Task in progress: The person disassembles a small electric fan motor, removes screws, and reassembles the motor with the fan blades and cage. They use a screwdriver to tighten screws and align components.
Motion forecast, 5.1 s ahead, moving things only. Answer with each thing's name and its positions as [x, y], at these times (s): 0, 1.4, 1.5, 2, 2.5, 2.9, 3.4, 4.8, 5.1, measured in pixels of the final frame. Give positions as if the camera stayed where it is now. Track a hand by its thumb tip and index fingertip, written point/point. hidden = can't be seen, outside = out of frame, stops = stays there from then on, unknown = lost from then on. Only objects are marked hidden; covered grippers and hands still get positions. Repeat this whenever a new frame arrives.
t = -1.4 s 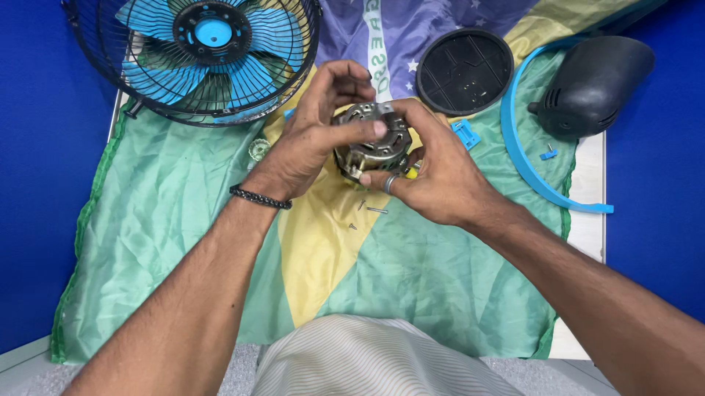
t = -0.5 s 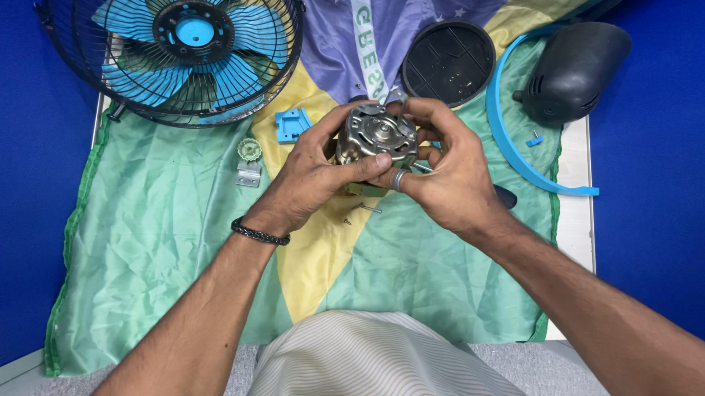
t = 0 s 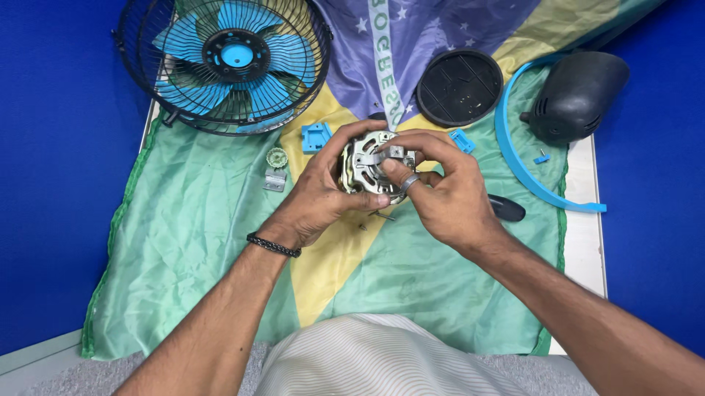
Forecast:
round metal fan motor: [376, 167] [368, 153] [366, 153] [370, 164] [370, 163] [371, 162] [371, 161] [371, 164] [370, 167]
small bent metal bracket: [386, 155] [376, 135] [373, 136] [375, 145] [377, 148] [381, 150] [377, 152] [383, 160] [382, 161]
small screw: [372, 105] [372, 105] [372, 105] [372, 105] [372, 105] [372, 105] [372, 105] [359, 85] [370, 85]
left hand: [389, 211]/[385, 126] [356, 146]/[354, 120] [351, 143]/[351, 120] [358, 158]/[351, 135] [358, 158]/[353, 140] [358, 155]/[353, 141] [358, 153]/[355, 141] [362, 156]/[360, 144] [361, 156]/[359, 145]
right hand: [389, 171]/[387, 149] [379, 152]/[381, 132] [377, 154]/[379, 133] [379, 163]/[379, 142] [379, 167]/[378, 144] [381, 170]/[379, 138] [388, 86]/[385, 78] [375, 89]/[370, 84] [381, 83]/[384, 78]

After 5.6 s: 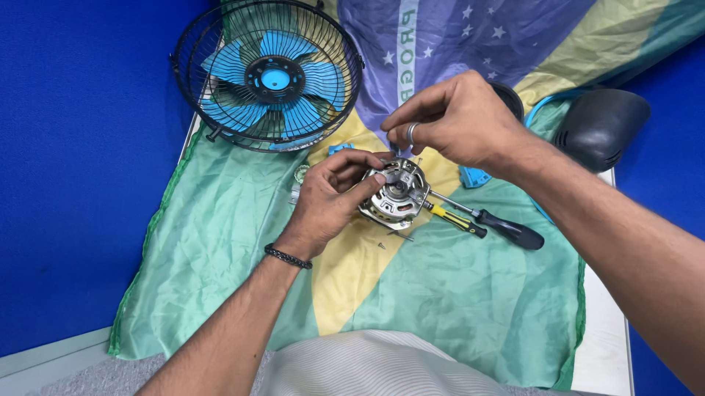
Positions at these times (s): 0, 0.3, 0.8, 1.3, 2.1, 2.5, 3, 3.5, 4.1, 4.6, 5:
small screw: [391, 146] [377, 175] [366, 169] [355, 169] [355, 166] [354, 170] [352, 171] [360, 169] hidden hidden hidden
left hand: [381, 182]/[380, 165] [384, 183]/[382, 164] [387, 183]/[372, 152] [388, 187]/[374, 158] [387, 187]/[375, 160] [385, 187]/[372, 160] [386, 188]/[371, 162] [384, 186]/[374, 168] [379, 183]/[367, 177] [380, 174]/[375, 170] [378, 170]/[374, 163]
right hand: [405, 137]/[392, 126] [398, 169]/[385, 163] [394, 173]/[379, 158] [397, 159]/[355, 150] [387, 165]/[346, 123] [392, 157]/[346, 112] [387, 167]/[350, 106] [389, 167]/[376, 140] [387, 172]/[374, 139] [386, 170]/[381, 157] [384, 169]/[377, 160]

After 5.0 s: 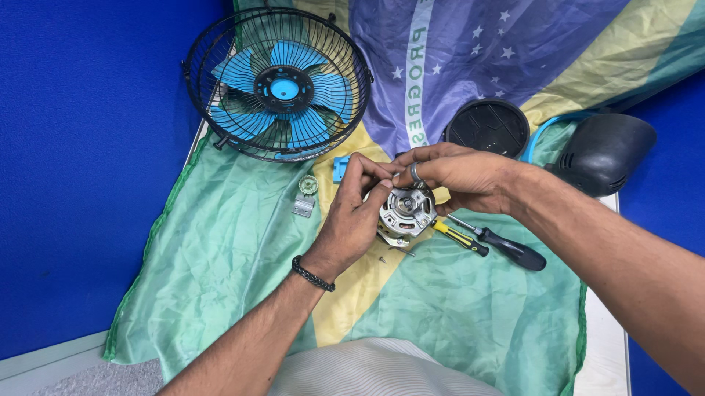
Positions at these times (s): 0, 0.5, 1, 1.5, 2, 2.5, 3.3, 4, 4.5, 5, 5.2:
small bent metal bracket: [411, 195] [413, 195] [413, 194] [417, 198] [407, 199] [403, 207] [400, 207] [411, 207] stops
yellow and black screwdriver: [459, 236] [459, 236] [459, 236] [459, 236] [459, 236] [459, 236] [479, 245] [520, 182] [509, 196] [519, 188] [517, 183]
left hand: [390, 183]/[386, 177] [389, 186]/[389, 179] [391, 182]/[390, 172] [401, 188]/[400, 179] [392, 176]/[387, 174] [401, 180]/[391, 179] [395, 175]/[390, 175] [408, 176]/[403, 175] [409, 173]/[406, 169] [405, 177]/[410, 173] [403, 177]/[411, 176]
right hand: [396, 183]/[388, 173] [394, 181]/[387, 178] [398, 179]/[389, 177] [403, 182]/[392, 165] [403, 186]/[389, 167] [459, 217]/[447, 220] [484, 264]/[492, 247] [488, 190]/[500, 177] [468, 196]/[478, 178] [476, 198]/[482, 173] [478, 199]/[481, 172]

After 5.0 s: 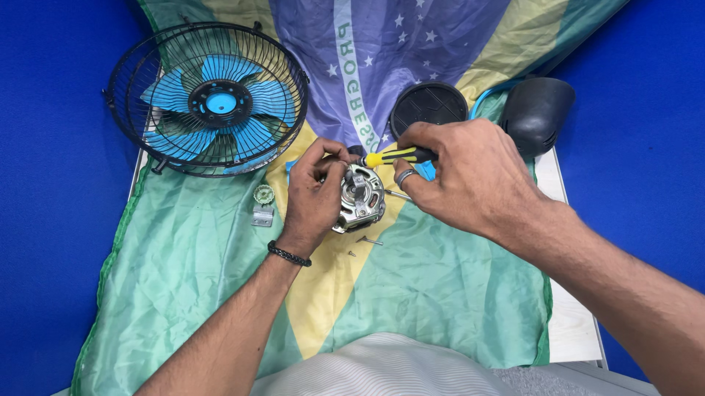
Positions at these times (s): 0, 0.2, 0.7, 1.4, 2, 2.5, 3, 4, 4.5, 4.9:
yellow and black screwdriver: [394, 157] [390, 154] [383, 151] [378, 151] [369, 150] [363, 145] [359, 150] [352, 137] stops
left hand: [343, 164]/[347, 160] [341, 165]/[348, 162] [341, 165]/[348, 163] [341, 165]/[348, 161] [344, 165]/[349, 162] [343, 174]/[346, 168] [345, 172]/[347, 169] [350, 172]/[347, 168] [353, 169]/[351, 168] [358, 170]/[354, 169]
right hand: [403, 171]/[406, 148] [404, 172]/[404, 147] [399, 170]/[400, 147] [395, 169]/[398, 146] [403, 171]/[378, 142] [376, 160]/[410, 139] [393, 160]/[378, 137] [369, 148]/[381, 132] [377, 155]/[384, 134] [373, 144]/[383, 135]

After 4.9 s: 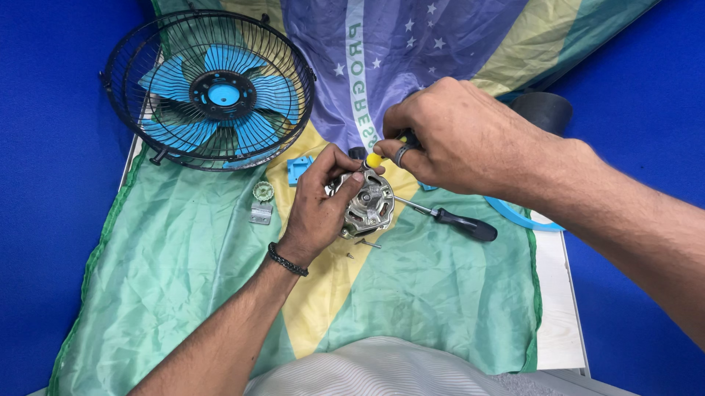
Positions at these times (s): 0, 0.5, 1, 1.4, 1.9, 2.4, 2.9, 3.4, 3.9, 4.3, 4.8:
right hand: [383, 150]/[392, 141] [389, 164]/[390, 147] [396, 170]/[399, 141] [398, 175]/[396, 147] [417, 171]/[390, 143] [408, 156]/[389, 141] [398, 157]/[393, 140] [421, 163]/[387, 145] [399, 157]/[408, 140] [377, 148]/[393, 134] [402, 155]/[405, 144]

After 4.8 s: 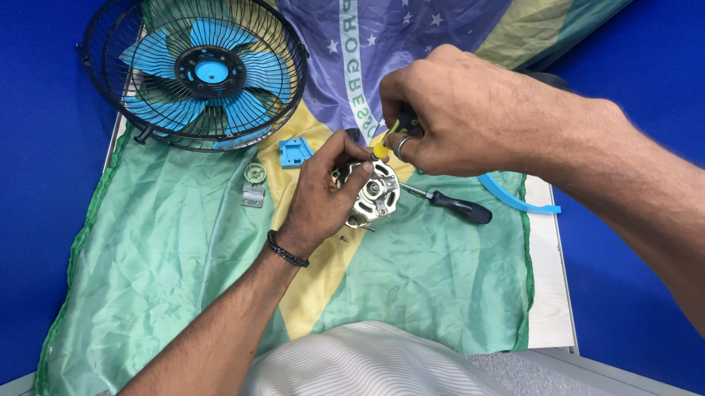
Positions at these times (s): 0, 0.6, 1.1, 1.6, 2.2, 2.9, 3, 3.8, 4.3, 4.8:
right hand: [408, 137]/[411, 126] [405, 152]/[403, 127] [410, 158]/[404, 122] [405, 158]/[398, 131] [402, 147]/[396, 125] [388, 154]/[408, 132] [391, 171]/[399, 130] [404, 151]/[412, 134] [411, 158]/[401, 134] [406, 164]/[392, 130]

